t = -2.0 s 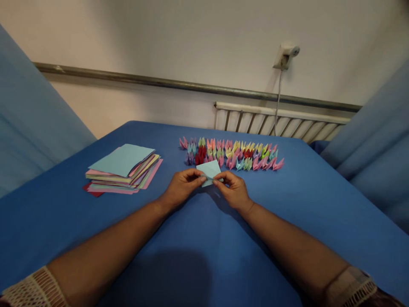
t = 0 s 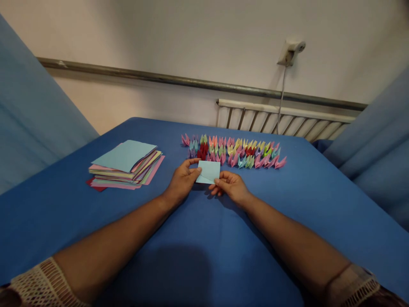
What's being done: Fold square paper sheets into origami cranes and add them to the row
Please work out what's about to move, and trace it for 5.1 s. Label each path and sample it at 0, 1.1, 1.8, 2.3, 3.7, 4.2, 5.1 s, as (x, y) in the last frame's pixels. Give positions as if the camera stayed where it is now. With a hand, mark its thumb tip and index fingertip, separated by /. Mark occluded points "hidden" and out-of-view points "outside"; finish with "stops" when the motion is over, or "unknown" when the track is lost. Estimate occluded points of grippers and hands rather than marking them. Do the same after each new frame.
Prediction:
light blue folded origami paper: (208, 172) (219, 177) (212, 171) (211, 171) (214, 174) (213, 175) (211, 179)
left hand: (203, 168)/(200, 161) (214, 185)/(218, 182) (209, 176)/(210, 174) (207, 173)/(208, 172) (210, 176)/(208, 171) (210, 175)/(207, 167) (211, 176)/(208, 179)
right hand: (212, 180)/(214, 182) (220, 172)/(222, 173) (220, 179)/(215, 172) (218, 178)/(215, 170) (215, 176)/(222, 180) (215, 177)/(222, 164) (210, 182)/(212, 178)

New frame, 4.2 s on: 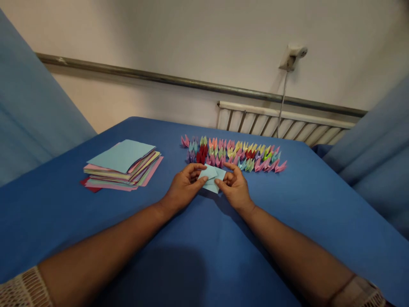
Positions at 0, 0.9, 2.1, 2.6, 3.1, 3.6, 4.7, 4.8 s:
light blue folded origami paper: (212, 178) (211, 182) (217, 194) (217, 195) (216, 191) stops
left hand: (210, 179)/(207, 170) (210, 179)/(207, 182) (210, 193)/(209, 181) (214, 208)/(219, 202) (217, 204)/(219, 203) (214, 195)/(213, 199) (212, 209)/(221, 197) (212, 209)/(220, 197)
right hand: (215, 180)/(222, 167) (209, 186)/(211, 181) (222, 197)/(222, 182) (217, 211)/(216, 201) (218, 203)/(219, 202) (220, 196)/(222, 200) (221, 196)/(225, 197) (221, 196)/(225, 194)

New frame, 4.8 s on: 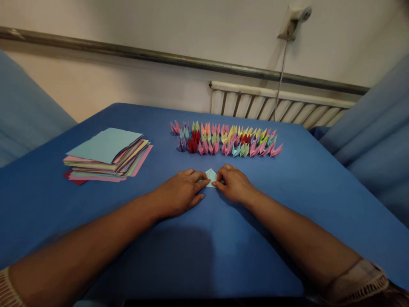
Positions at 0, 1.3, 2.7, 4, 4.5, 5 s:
light blue folded origami paper: (211, 178) (198, 180) (210, 180) (212, 173) (208, 177) (208, 180)
left hand: (204, 197)/(213, 184) (202, 166)/(202, 162) (206, 180)/(209, 159) (208, 178)/(209, 165) (204, 180)/(205, 175) (201, 177)/(202, 171)
right hand: (214, 183)/(218, 181) (210, 182)/(206, 183) (211, 172)/(214, 174) (213, 169)/(213, 167) (208, 176)/(214, 177) (208, 182)/(209, 168)

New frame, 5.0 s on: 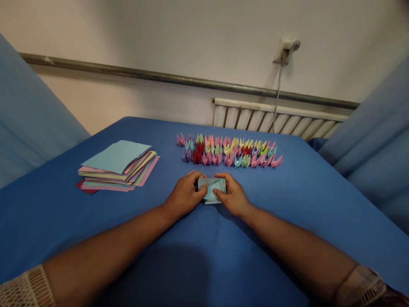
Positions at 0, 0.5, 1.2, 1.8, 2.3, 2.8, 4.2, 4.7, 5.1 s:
light blue folded origami paper: (213, 189) (214, 190) (211, 189) (209, 188) (210, 182) (210, 187) (201, 207) (206, 202) (207, 202)
left hand: (206, 186)/(207, 181) (204, 186)/(204, 186) (204, 183)/(205, 185) (206, 177)/(204, 174) (210, 179)/(208, 180) (214, 185)/(209, 183) (208, 205)/(209, 196) (208, 199)/(213, 193) (211, 196)/(210, 198)
right hand: (213, 191)/(213, 178) (217, 191)/(213, 172) (220, 188)/(214, 182) (214, 189)/(214, 186) (214, 186)/(218, 174) (211, 188)/(218, 191) (215, 189)/(218, 191) (220, 187)/(218, 186) (230, 195)/(221, 195)

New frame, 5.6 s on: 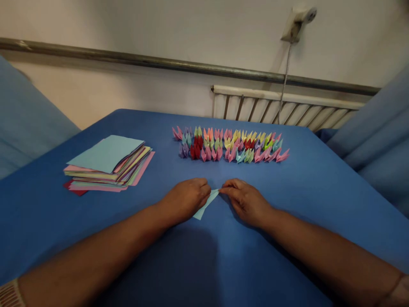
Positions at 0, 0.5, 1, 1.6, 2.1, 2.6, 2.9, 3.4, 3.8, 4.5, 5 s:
light blue folded origami paper: (206, 202) (206, 201) (205, 201) (206, 201) (206, 201) (206, 201) (202, 202) (199, 203) (199, 185) (201, 185) (204, 181)
left hand: (209, 196)/(205, 201) (214, 203)/(209, 197) (211, 195)/(206, 199) (212, 197)/(207, 199) (212, 196)/(207, 199) (210, 196)/(208, 197) (205, 199)/(207, 190) (205, 204)/(202, 197) (208, 184)/(201, 181) (207, 181)/(205, 178) (204, 178)/(202, 178)
right hand: (231, 198)/(217, 193) (233, 199)/(220, 197) (230, 205)/(215, 197) (229, 205)/(216, 195) (227, 204)/(217, 195) (225, 203)/(220, 188) (220, 210)/(218, 187) (224, 197)/(219, 182) (205, 187)/(210, 192) (205, 192)/(206, 191) (214, 181)/(218, 190)

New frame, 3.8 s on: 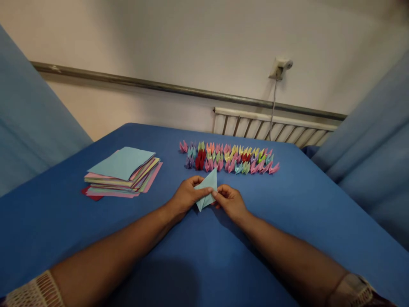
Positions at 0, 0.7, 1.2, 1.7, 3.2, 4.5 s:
light blue folded origami paper: (206, 190) (208, 191) (211, 187) (210, 184) (214, 177) (208, 183)
left hand: (215, 189)/(208, 188) (214, 187)/(211, 185) (211, 185)/(209, 184) (210, 182)/(207, 180) (213, 185)/(210, 186) (214, 187)/(212, 189)
right hand: (212, 192)/(215, 197) (212, 196)/(212, 196) (220, 186)/(222, 195) (220, 187)/(218, 192) (222, 190)/(222, 191) (219, 191)/(221, 189)

